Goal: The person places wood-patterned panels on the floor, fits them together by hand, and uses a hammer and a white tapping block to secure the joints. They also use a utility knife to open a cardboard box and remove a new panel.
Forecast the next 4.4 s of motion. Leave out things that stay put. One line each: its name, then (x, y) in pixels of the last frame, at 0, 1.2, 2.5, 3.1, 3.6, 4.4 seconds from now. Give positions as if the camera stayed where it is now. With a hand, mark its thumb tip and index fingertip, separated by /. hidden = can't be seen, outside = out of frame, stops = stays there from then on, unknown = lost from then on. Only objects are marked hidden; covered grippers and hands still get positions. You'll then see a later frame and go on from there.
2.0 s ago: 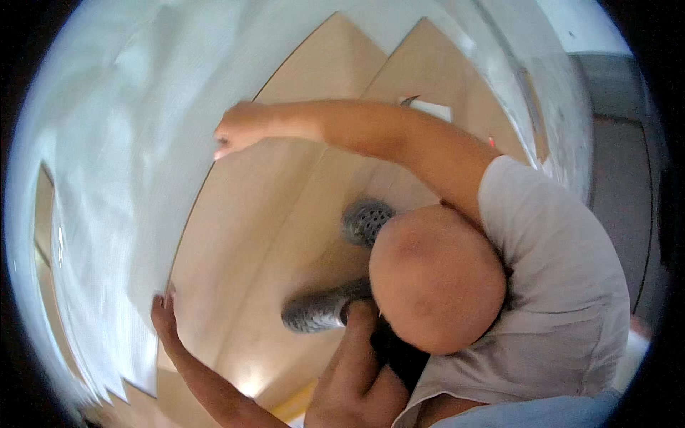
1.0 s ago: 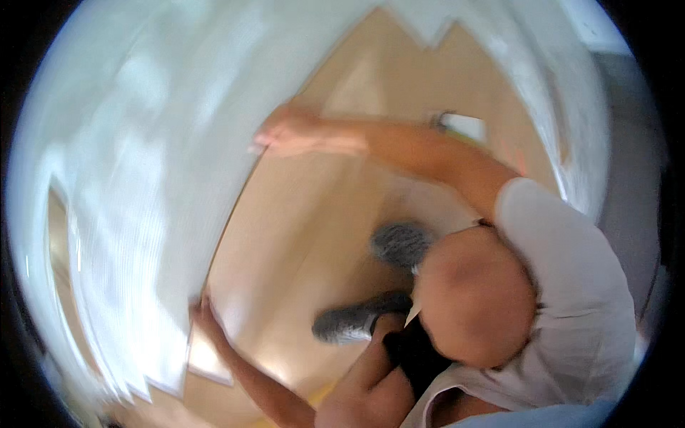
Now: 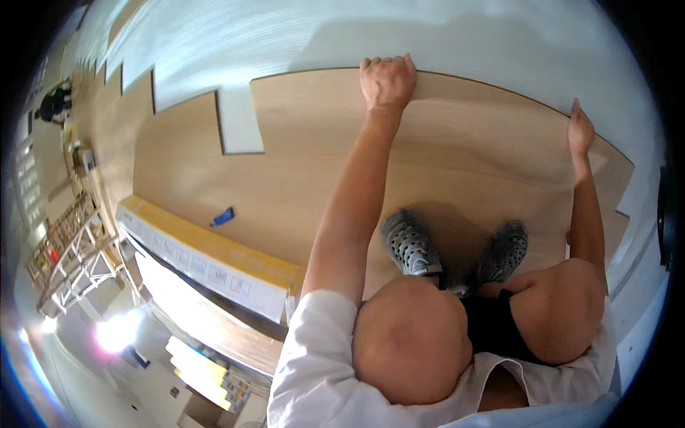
wood-patterned floor panel: (449, 126) (403, 117) (415, 131) (415, 122) (416, 130) (451, 149)
left hand: (405, 56)/(399, 74) (318, 54)/(315, 72) (335, 65)/(323, 65) (332, 66)/(323, 69) (330, 67)/(323, 69) (340, 142)/(320, 112)
right hand: (571, 99)/(570, 120) (520, 75)/(522, 96) (513, 88)/(522, 94) (512, 80)/(520, 89) (513, 88)/(520, 94) (561, 255)/(577, 251)

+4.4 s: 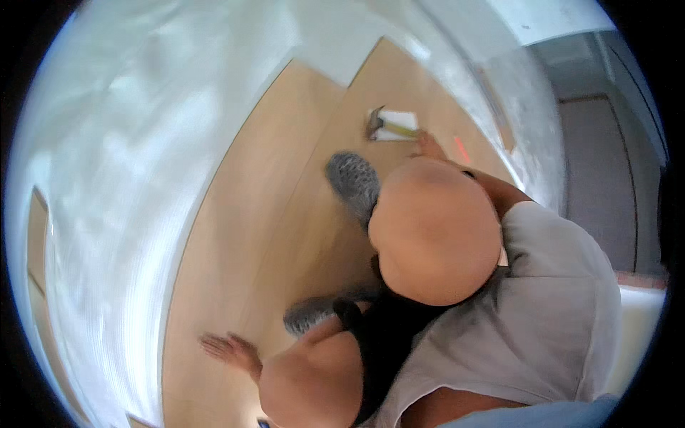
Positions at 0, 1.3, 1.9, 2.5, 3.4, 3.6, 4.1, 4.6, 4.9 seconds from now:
claw hammer with yellow handle: (398, 129) (382, 65) (371, 59) (414, 26) (400, 15) (398, 21) (401, 21) (404, 16) (402, 14)
white tapping block: (394, 124) (383, 63) (374, 57) (376, 55) (372, 45) stops
left hand: (227, 329)/(204, 330) (343, 401)/(337, 406) (349, 133)/(341, 119) (400, 99)/(380, 65) (391, 86)/(375, 55) unknown
right hand: (411, 151)/(417, 128) (382, 75)/(387, 64) (370, 67)/(377, 59) (406, 38)/(408, 33) (400, 27)/(396, 24) (403, 28)/(397, 24) (404, 27)/(400, 25) (400, 29)/(400, 26) (398, 28)/(395, 24)

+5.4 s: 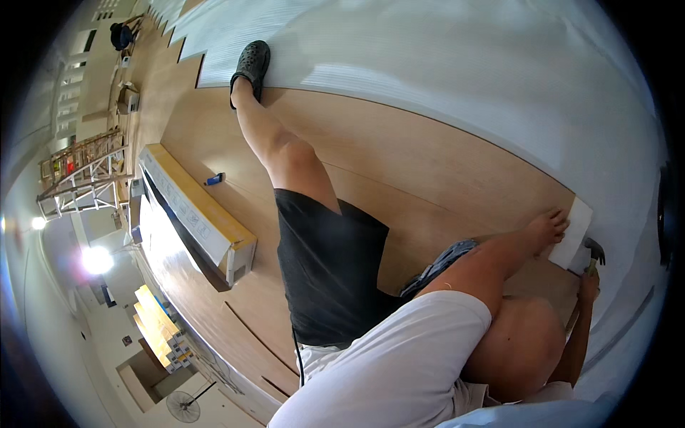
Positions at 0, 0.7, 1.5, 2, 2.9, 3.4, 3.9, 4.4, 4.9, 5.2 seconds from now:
wood-patterned floor panel: hidden hidden hidden hidden (169, 200) (169, 200) (169, 200) (169, 200) (169, 200) (156, 193)
claw hammer with yellow handle: (592, 267) (588, 260) (589, 242) (551, 210) (467, 194) hidden hidden hidden hidden hidden
white tapping block: (570, 233) (571, 232) (573, 230) (532, 205) (462, 194) hidden hidden hidden hidden hidden
long yellow and white cardboard box: (190, 214) (190, 214) (190, 214) (186, 211) (173, 198) (181, 194) (175, 194) (167, 186) stops
left hand: (536, 256)/(563, 236) (534, 255)/(561, 234) (467, 195)/(481, 175) (214, 228)/(206, 227) (203, 190)/(199, 187) (240, 155)/(226, 159) (220, 175)/(214, 170) (234, 221)/(214, 228) (225, 222)/(215, 224) (222, 219)/(216, 222)
right hand: (585, 272)/(587, 269) (581, 264)/(585, 257) (581, 236)/(585, 239) (542, 209)/(554, 209) (499, 214)/(518, 209) (339, 110)/(354, 102) (106, 84)/(102, 77) (122, 39)/(112, 33) (181, 146)/(174, 143) (221, 214)/(222, 207)

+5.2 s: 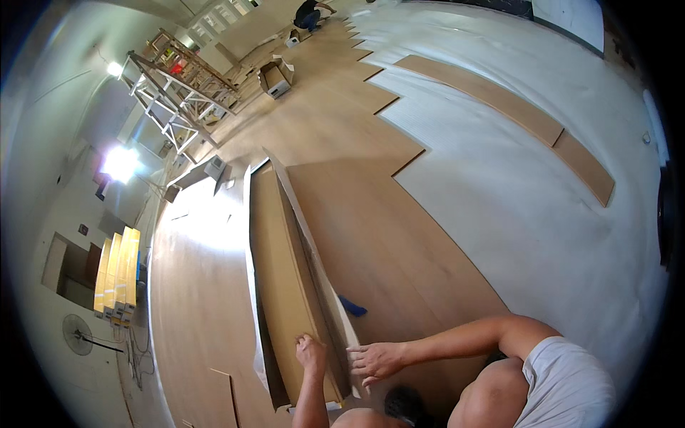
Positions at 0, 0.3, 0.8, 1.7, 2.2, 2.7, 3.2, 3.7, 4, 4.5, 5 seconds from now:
wood-patterned floor panel: (278, 273) (276, 267) (276, 274) (367, 245) (441, 237) (507, 217) (519, 248) (516, 260) (534, 280) (553, 322) (538, 319)
long yellow and white cardboard box: (291, 273) (293, 268) (297, 279) (290, 230) stops
left hand: (320, 345)/(306, 339) (313, 342)/(303, 336) (301, 344)/(291, 336) (368, 251)/(349, 264) (337, 216)/(341, 220) (436, 257)/(438, 250) (497, 297)/(499, 298) (490, 304)/(492, 303) (477, 312)/(476, 315) (472, 316)/(465, 325) (473, 238)/(471, 227)
right hand: (365, 383)/(363, 371) (365, 372)/(367, 363) (364, 370)/(365, 360) (423, 310)/(423, 305) (549, 301)/(542, 295) (572, 350)/(573, 328) (570, 396)/(584, 380) (563, 407)/(578, 395) (549, 415)/(569, 399) (545, 415)/(566, 399) (557, 343)/(566, 332)

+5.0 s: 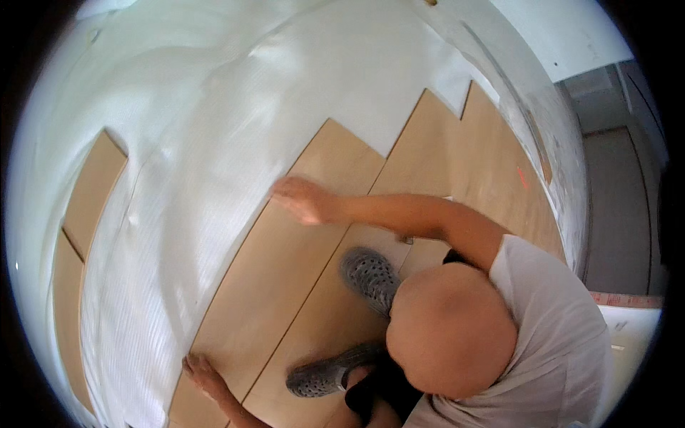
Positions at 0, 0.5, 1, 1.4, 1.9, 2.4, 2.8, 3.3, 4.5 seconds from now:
wood-patterned floor panel: (268, 278) (267, 276) (271, 284) (314, 238) (294, 262) (277, 282) (260, 299) (255, 304) (273, 291)
claw hammer with yellow handle: (409, 240) (409, 240) (409, 240) (409, 240) (409, 240) (409, 240) hidden hidden (428, 236)
white tapping block: (422, 212) (422, 212) (422, 212) (422, 212) (422, 212) (422, 212) hidden hidden (436, 221)
left hand: (202, 357)/(191, 355) (186, 364)/(181, 364) (197, 368)/(194, 373) (244, 262)/(233, 272) (208, 297)/(215, 309) (186, 331)/(197, 338) (175, 347)/(188, 353) (172, 354)/(186, 359) (182, 372)/(186, 374)
right hand: (292, 207)/(277, 195) (239, 240)/(250, 231) (262, 216)/(273, 210) (336, 99)/(339, 95) (319, 121)/(321, 112) (281, 157)/(292, 152) (258, 183)/(267, 177) (251, 197)/(263, 190) (405, 227)/(412, 208)

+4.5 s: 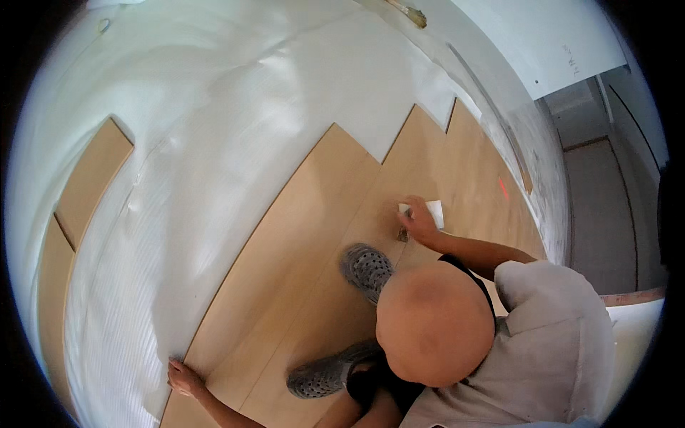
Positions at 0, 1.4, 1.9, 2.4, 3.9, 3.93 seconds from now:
claw hammer with yellow handle: (417, 226) (383, 183) (241, 158) (174, 185) (134, 320) (129, 320)
white tapping block: (425, 215) (230, 263) (226, 253) (226, 249) (175, 358) (174, 359)
left hand: (170, 356)/(174, 360) (238, 289)/(199, 261) (235, 275)/(193, 252) (233, 277)/(193, 253) (190, 372)/(153, 358) (190, 372)/(153, 359)
right hand: (396, 219)/(403, 203) (388, 188)/(394, 174) (267, 132)/(256, 125) (198, 159)/(197, 159) (134, 290)/(132, 289) (134, 289)/(133, 287)

